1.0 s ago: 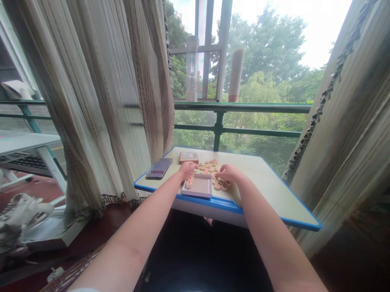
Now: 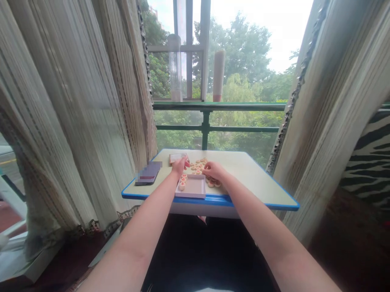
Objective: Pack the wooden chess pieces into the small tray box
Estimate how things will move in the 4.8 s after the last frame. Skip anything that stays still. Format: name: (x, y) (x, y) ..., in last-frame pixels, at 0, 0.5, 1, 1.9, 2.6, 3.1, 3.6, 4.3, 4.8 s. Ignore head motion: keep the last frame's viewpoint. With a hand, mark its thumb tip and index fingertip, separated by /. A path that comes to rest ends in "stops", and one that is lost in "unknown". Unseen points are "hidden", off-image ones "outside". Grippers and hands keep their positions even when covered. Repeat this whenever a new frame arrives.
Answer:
small white tray box: (191, 186) (191, 186) (191, 186) (196, 179) stops
round wooden chess piece: (203, 170) (191, 165) (194, 163) (190, 169) stops
round wooden chess piece: hidden hidden hidden hidden (196, 164) (195, 180) stops
left hand: (186, 156)/(189, 164) (189, 160)/(190, 161) (194, 162)/(193, 157) (190, 164)/(190, 160) (196, 163)/(193, 161) (187, 159)/(186, 163) (188, 163)/(187, 167) stops
right hand: (202, 171)/(205, 170) (193, 164)/(195, 164) (196, 163)/(197, 164) (204, 169)/(203, 171) (195, 166)/(195, 164) (197, 181)/(198, 179) (199, 180)/(197, 181) (195, 183)/(198, 181) (193, 182)/(199, 181)

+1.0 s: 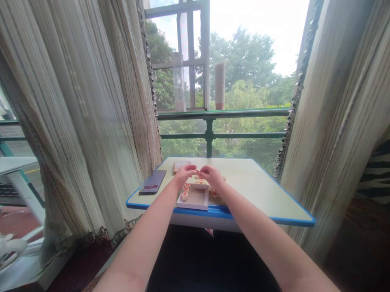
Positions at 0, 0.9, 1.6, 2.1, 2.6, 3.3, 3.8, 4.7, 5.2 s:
small white tray box: (194, 196) (200, 188) stops
round wooden chess piece: hidden hidden (199, 173) (198, 189) stops
left hand: (197, 171)/(196, 166) (192, 172)/(193, 168) (199, 172)/(196, 170) (190, 168)/(189, 172) (191, 172)/(191, 175) stops
right hand: (199, 172)/(200, 172) (208, 178)/(207, 180) (198, 175)/(198, 173) (200, 190)/(201, 188) (202, 190)/(200, 191) (197, 192)/(201, 191) (196, 192)/(202, 191) (195, 185)/(204, 189) (196, 187)/(203, 190)

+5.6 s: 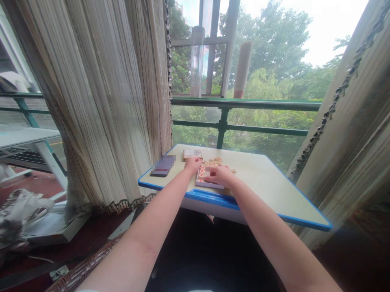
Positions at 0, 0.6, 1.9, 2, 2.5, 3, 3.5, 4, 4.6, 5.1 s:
right hand: (204, 178)/(212, 179) (225, 163)/(223, 161) (225, 172)/(225, 173) (225, 172)/(225, 173) (225, 171)/(224, 172) (225, 171)/(223, 171) (224, 167)/(222, 165) (221, 167)/(218, 166) (220, 168)/(217, 169) (217, 168)/(215, 165)

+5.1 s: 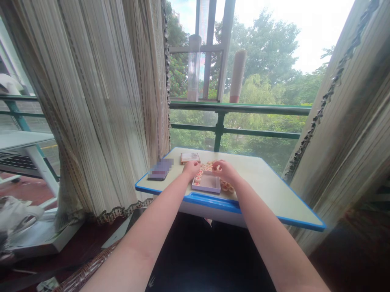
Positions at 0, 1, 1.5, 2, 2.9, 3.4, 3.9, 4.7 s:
right hand: (214, 171)/(212, 168) (215, 169)/(218, 170) (220, 170)/(222, 173) (224, 170)/(224, 169) (215, 169)/(209, 170) (213, 168)/(211, 172) (214, 166)/(216, 172) (219, 172)/(218, 173)

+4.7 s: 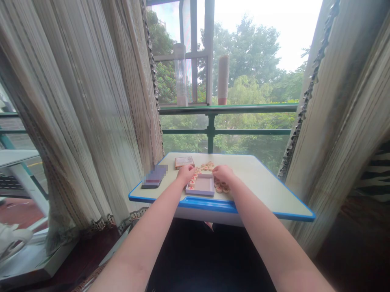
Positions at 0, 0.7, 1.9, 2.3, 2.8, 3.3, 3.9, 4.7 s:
round wooden chess piece: (214, 172) (200, 179) (195, 180) (194, 178) (192, 182) (192, 183) stops
right hand: (214, 173)/(212, 175) (202, 180)/(201, 179) (191, 182)/(197, 180) (198, 180)/(193, 177) (193, 184)/(193, 181) (192, 188)/(193, 184) (194, 187)/(192, 186) (211, 169)/(210, 167)

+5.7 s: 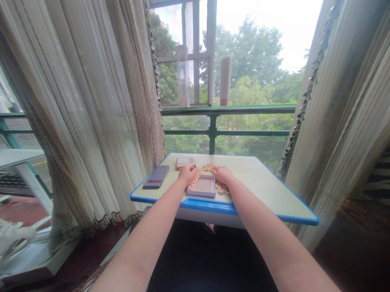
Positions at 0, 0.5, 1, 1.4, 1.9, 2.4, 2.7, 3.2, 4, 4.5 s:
right hand: (211, 169)/(211, 170) (224, 168)/(223, 169) (220, 170)/(221, 171) (219, 170)/(221, 172) (219, 171)/(221, 172) (219, 172)/(221, 172) (219, 172)/(221, 173) (219, 173)/(221, 174) (221, 170)/(219, 168) (219, 171)/(218, 170)

